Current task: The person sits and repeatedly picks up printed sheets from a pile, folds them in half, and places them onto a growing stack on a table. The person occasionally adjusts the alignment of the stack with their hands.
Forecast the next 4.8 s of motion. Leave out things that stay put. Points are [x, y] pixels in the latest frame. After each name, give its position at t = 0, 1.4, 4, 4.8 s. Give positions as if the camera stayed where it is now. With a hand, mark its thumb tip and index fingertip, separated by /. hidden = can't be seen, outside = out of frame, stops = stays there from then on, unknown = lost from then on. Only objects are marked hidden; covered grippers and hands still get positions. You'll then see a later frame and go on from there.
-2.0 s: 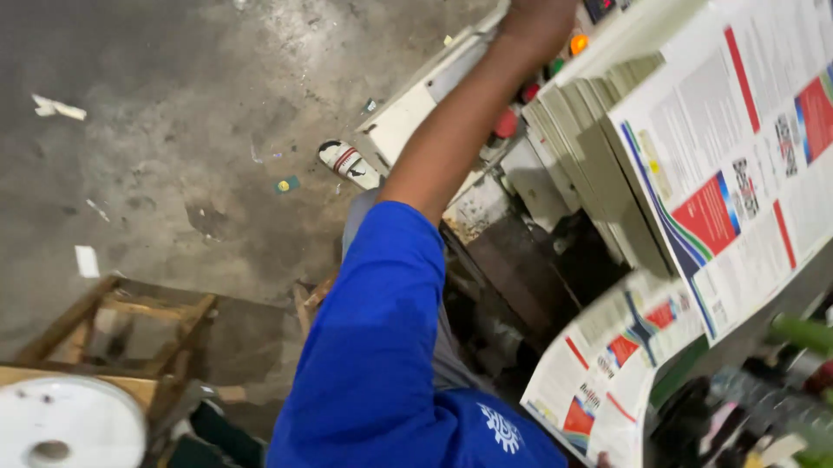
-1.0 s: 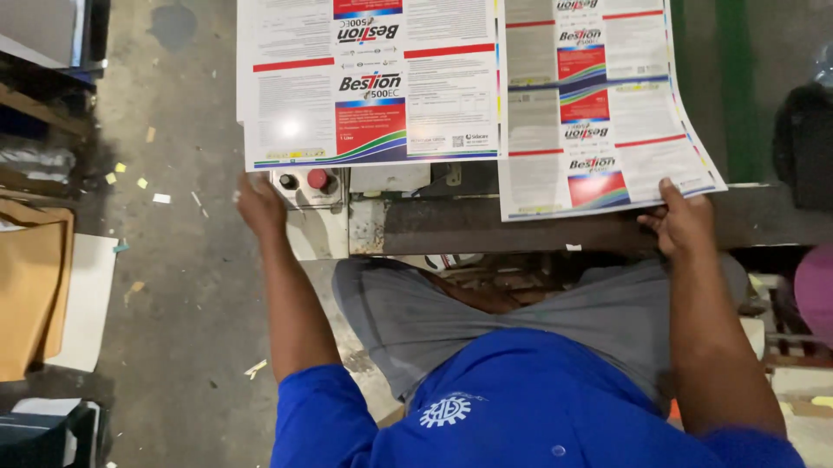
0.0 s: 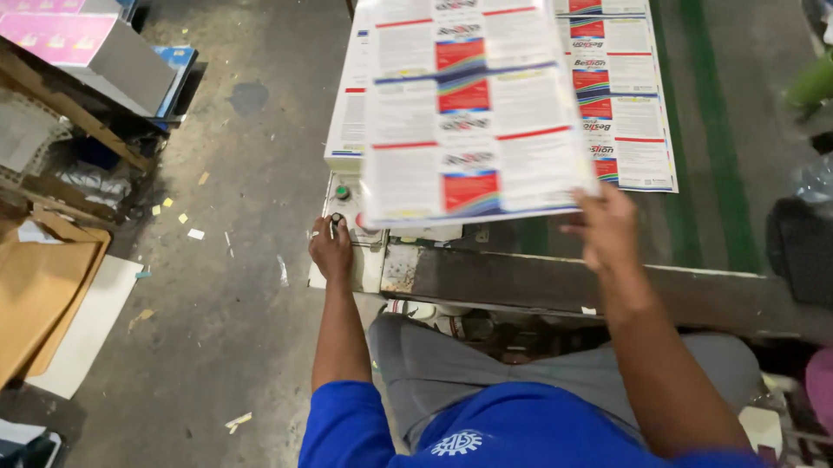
printed Bestion label sheet: [466, 78] [618, 230] [754, 205] hidden
small black control knob: [336, 221] [336, 220] [444, 239] [444, 239]
right hand: [581, 191]/[581, 187] [715, 354]/[712, 347] [807, 298]/outside [706, 128]/[679, 141]

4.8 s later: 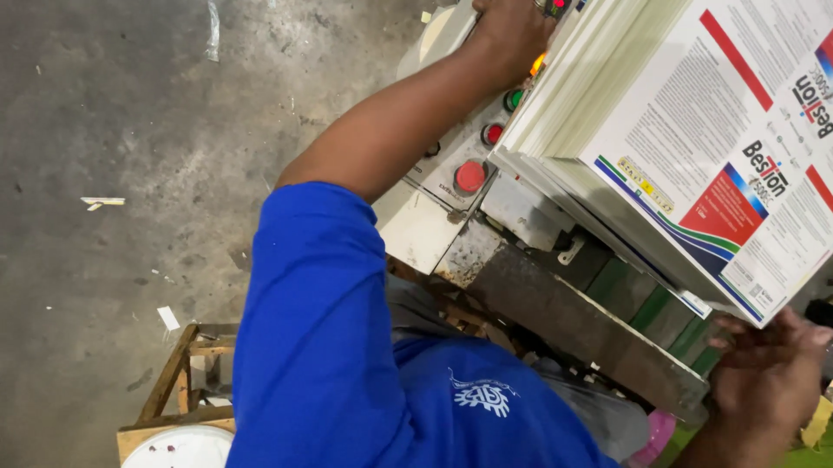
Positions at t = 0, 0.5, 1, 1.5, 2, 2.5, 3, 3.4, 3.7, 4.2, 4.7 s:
printed Bestion label sheet: [768, 130] [762, 144] [762, 152] [763, 170] [756, 160] [753, 188] [778, 114] [777, 233] [701, 271] [688, 288] [706, 263]
small black control knob: [432, 148] hidden hidden hidden hidden hidden hidden [356, 48] [346, 40] [357, 29] [346, 50]
left hand: [521, 57]/[531, 27] [519, 67]/[542, 30] [528, 64]/[539, 33] [524, 61]/[536, 36] [527, 61]/[533, 38] [505, 56]/[521, 34] [497, 29]/[509, 1] [378, 30]/[359, 12] [370, 48]/[356, 24] [374, 41]/[351, 18] [366, 56]/[342, 39]
right hand: [814, 336]/[770, 310] [768, 305]/[770, 303] [763, 325]/[773, 332] [789, 325]/[788, 329] [812, 340]/[811, 322] [792, 362]/[778, 349] [729, 330]/[726, 323] [640, 360]/[651, 357] [592, 370]/[599, 364] [580, 354]/[586, 342] [588, 323]/[591, 312]

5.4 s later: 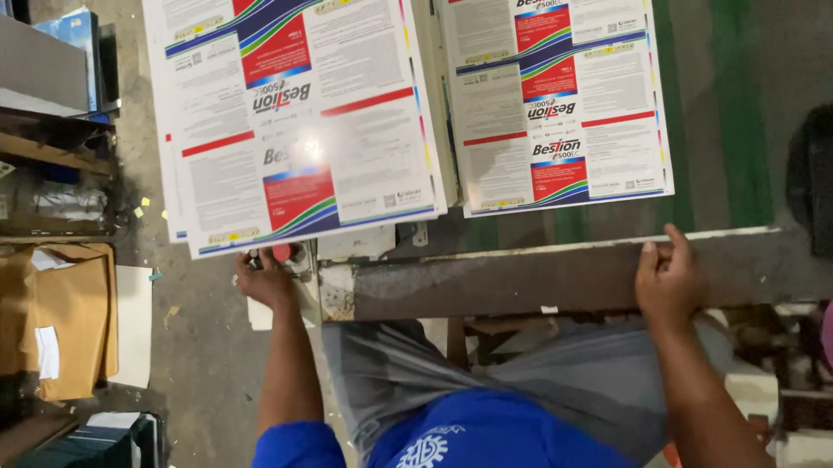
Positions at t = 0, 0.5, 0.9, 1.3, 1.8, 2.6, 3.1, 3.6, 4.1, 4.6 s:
printed Bestion label sheet: [276, 39] [276, 39] [276, 39] [276, 39] [238, 50] [486, 132] [553, 128] [526, 9] outside hidden
printed Bestion label sheet: hidden hidden hidden hidden hidden [225, 107] [225, 107] [217, 83] [191, 79] [449, 64]
small black control knob: [255, 259] [254, 250] [253, 243] stops
left hand: [264, 247]/[247, 252] [288, 257]/[270, 257] [267, 258]/[256, 258] [258, 230]/[250, 239] [317, 179]/[243, 149] [501, 300]/[493, 260] [353, 199]/[328, 168] [324, 207]/[330, 195] [216, 157]/[223, 151] [467, 255]/[453, 217]
right hand: [648, 243]/[666, 229] [638, 257]/[646, 248] [641, 252]/[651, 244] [634, 224]/[643, 214] [625, 216]/[626, 203] [559, 245]/[553, 226] [604, 218]/[600, 208] [568, 91]/[566, 82] [546, 178]/[541, 161] [582, 214]/[582, 193]

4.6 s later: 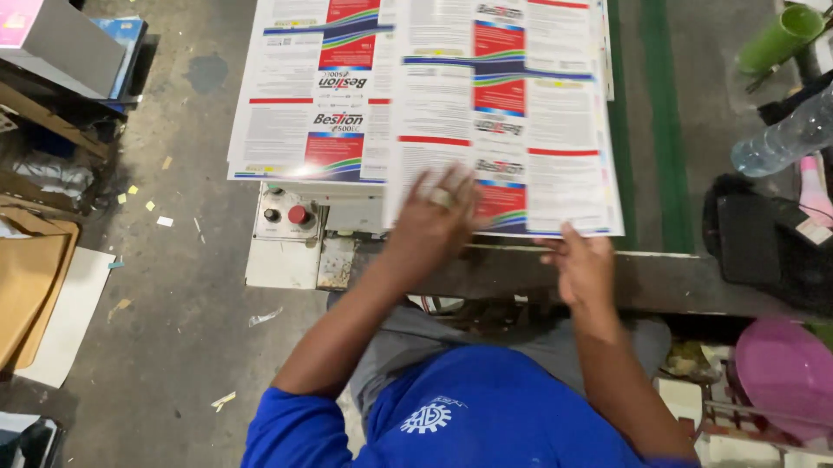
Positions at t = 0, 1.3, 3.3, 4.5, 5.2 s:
printed Bestion label sheet: [501, 68] [535, 100] hidden hidden hidden
printed Bestion label sheet: [336, 36] [379, 79] hidden [571, 67] [571, 67]
printed Bestion label sheet: hidden [193, 107] [193, 107] [402, 1] [587, 59]
small black control knob: [272, 214] [272, 214] [295, 200] [300, 217] [300, 217]
left hand: [479, 225]/[474, 190] [463, 244]/[468, 212] [309, 196]/[287, 196] [383, 185]/[375, 161] [457, 185]/[460, 175]
right hand: [564, 226]/[564, 213] [526, 244]/[517, 228] unknown

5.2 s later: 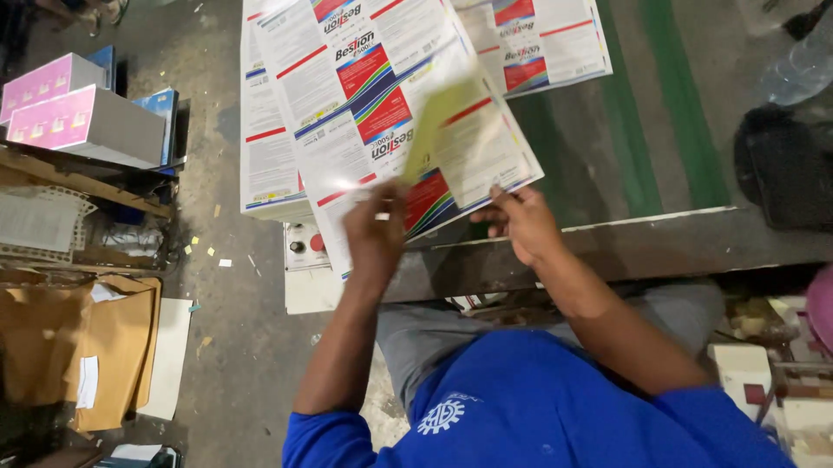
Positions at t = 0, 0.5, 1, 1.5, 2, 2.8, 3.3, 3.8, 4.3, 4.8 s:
printed Bestion label sheet: [377, 107] [535, 98] [508, 135] [458, 80] [458, 80] [458, 80] hidden hidden hidden hidden
printed Bestion label sheet: hidden [302, 86] [308, 101] [312, 115] [441, 113] [538, 182] [520, 148] [528, 106] hidden hidden
printed Bestion label sheet: [264, 117] [264, 117] [264, 117] [264, 117] [264, 117] [299, 109] [318, 108] [351, 118] [464, 130] [547, 180]
small black control knob: [297, 247] [297, 247] [297, 247] [297, 247] [297, 247] [297, 247] [297, 247] [297, 247] [288, 240] [282, 235]
left hand: [396, 195]/[396, 186] [257, 184]/[255, 176] [338, 210]/[338, 192] [396, 232]/[395, 213] [439, 225]/[427, 195] [333, 183]/[332, 172] [371, 216]/[367, 204] [468, 253]/[465, 230] [248, 229]/[232, 221] [290, 232]/[273, 239]
right hand: [497, 190]/[489, 188] [622, 231]/[618, 226] [606, 227]/[603, 222] [562, 205]/[560, 195] [580, 226]/[582, 209] [635, 284]/[638, 273] [601, 235]/[604, 227] [529, 262]/[523, 240] [614, 251]/[619, 233] [665, 303]/[667, 290]

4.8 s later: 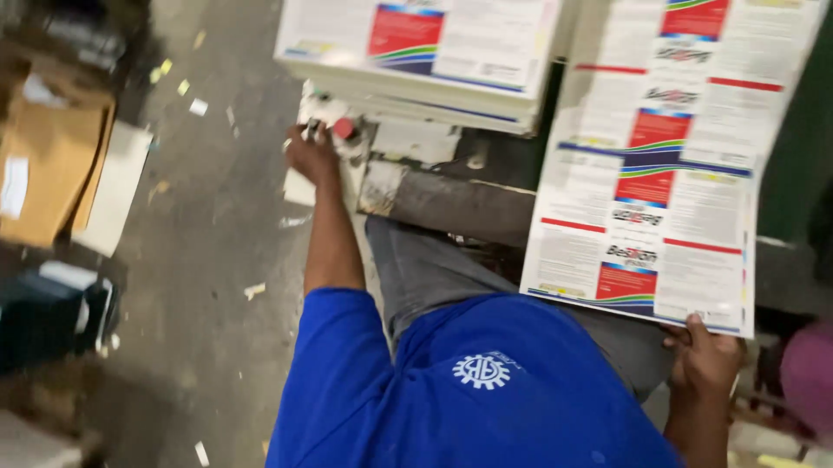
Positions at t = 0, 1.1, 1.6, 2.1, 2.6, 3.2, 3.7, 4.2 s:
printed Bestion label sheet: [653, 159] [651, 99] [683, 24] [683, 24] hidden hidden hidden hidden
printed Bestion label sheet: [414, 26] [414, 26] outside outside [699, 95] [672, 112] [706, 34] [706, 34]
printed Bestion label sheet: hidden hidden hidden outside outside outside outside [585, 24]
small black control knob: [314, 127] [346, 136] stops
left hand: [322, 126]/[302, 128] [429, 109]/[400, 57] [425, 89]/[426, 76] [583, 220]/[603, 188] [477, 123]/[456, 57] [457, 116]/[455, 91] [468, 116]/[483, 91] [572, 211]/[583, 176]
right hand: [692, 315]/[698, 303] [667, 230]/[669, 220] [642, 236]/[640, 222] [595, 202]/[587, 182] [668, 264]/[670, 253] [652, 239]/[651, 231] [637, 218]/[643, 201] [636, 214]/[636, 195]

